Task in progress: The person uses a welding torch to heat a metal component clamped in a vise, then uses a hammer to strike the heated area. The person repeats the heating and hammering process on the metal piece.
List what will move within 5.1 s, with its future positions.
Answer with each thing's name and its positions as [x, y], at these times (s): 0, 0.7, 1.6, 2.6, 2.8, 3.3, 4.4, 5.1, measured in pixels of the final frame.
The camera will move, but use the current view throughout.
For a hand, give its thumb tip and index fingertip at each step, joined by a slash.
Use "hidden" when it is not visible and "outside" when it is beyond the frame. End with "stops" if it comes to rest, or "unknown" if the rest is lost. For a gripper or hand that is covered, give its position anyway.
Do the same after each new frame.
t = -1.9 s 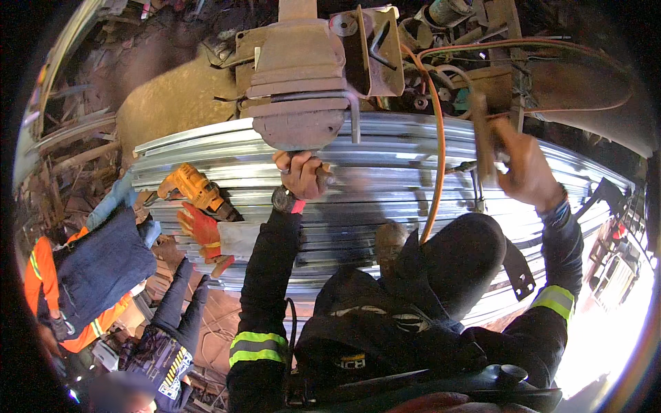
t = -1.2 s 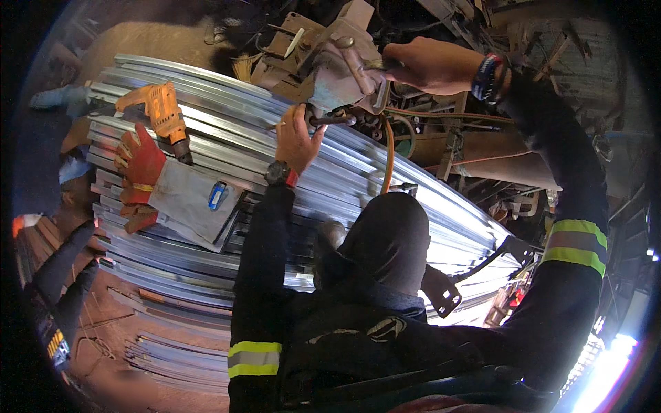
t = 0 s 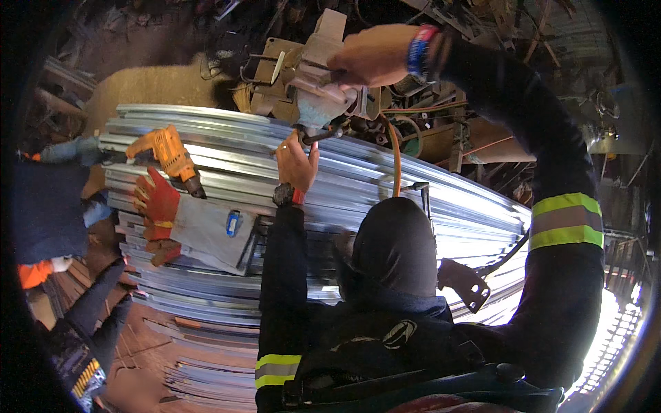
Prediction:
steel hammer with square tube handle: [330, 75] [413, 201] [475, 207] [414, 235] [349, 177] [336, 150] [343, 143] [328, 147]
vise screw handle: [322, 135] [303, 149] [282, 144] [287, 148] [287, 148] [287, 148] [349, 128] [276, 126]
left hand: [315, 145]/[296, 129] [297, 155]/[278, 140] [286, 155]/[262, 141] [281, 244]/[279, 243] [264, 195]/[258, 193] [272, 168]/[261, 160] [351, 119]/[343, 124] [174, 85]/[177, 113]
right hand: [343, 79]/[347, 68] [411, 209]/[408, 220] [476, 219]/[471, 192] [401, 271]/[407, 235] [342, 222]/[350, 178] [319, 188]/[338, 150] [332, 185]/[345, 140] [319, 195]/[333, 145]

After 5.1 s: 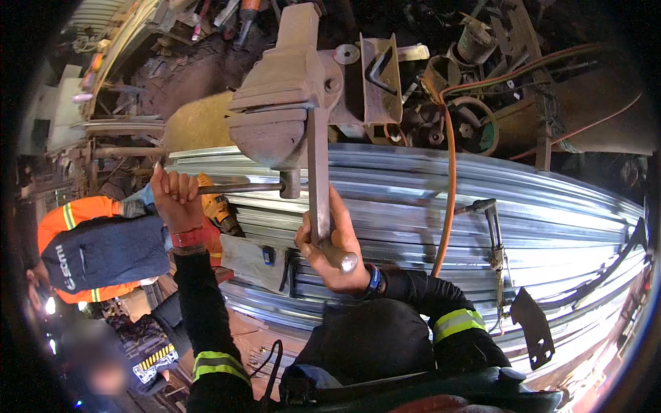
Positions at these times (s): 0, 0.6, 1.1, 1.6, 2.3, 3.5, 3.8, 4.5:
steel hammer with square tube handle: [319, 186] [325, 180] [325, 180] [326, 184] [328, 181] [327, 180] [327, 179] [366, 179]
bent metal rod: [294, 105] [294, 105] [294, 105] [294, 105] [294, 105] [294, 105] [294, 105] [320, 89]
vise screw handle: [232, 188] [298, 186] [299, 182] [302, 187] [301, 184] [278, 183] [278, 182] [262, 192]
left hand: [156, 167]/[167, 188] [263, 162]/[257, 155] [313, 193]/[303, 173] [314, 197]/[310, 175] [292, 194]/[280, 168] [272, 178]/[265, 178] [271, 179]/[262, 176] [311, 185]/[305, 172]
right hand: [306, 249]/[328, 182] [312, 247]/[334, 178] [305, 242]/[330, 179] [305, 241]/[334, 180] [306, 245]/[334, 179] [303, 242]/[330, 178] [314, 244]/[340, 179] [355, 250]/[383, 181]

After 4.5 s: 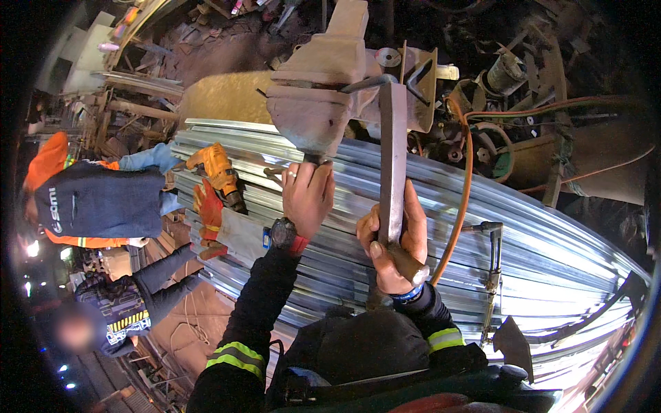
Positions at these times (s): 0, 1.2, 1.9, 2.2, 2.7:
steel hammer with square tube handle: [393, 178] [519, 225] outside outside outside
bent metal rod: [367, 83] [521, 128] outside outside hidden
vise screw handle: [284, 171] hidden [302, 203] stops
blue tape measure: [268, 237] [268, 237] [268, 237] [278, 228] [285, 323]
left hand: [328, 178]/[326, 164] [383, 269]/[383, 251] [293, 277]/[289, 276] [288, 220]/[278, 213] [288, 298]/[289, 283]
right hand: [369, 245]/[408, 182] [475, 283]/[531, 231] outside outside outside

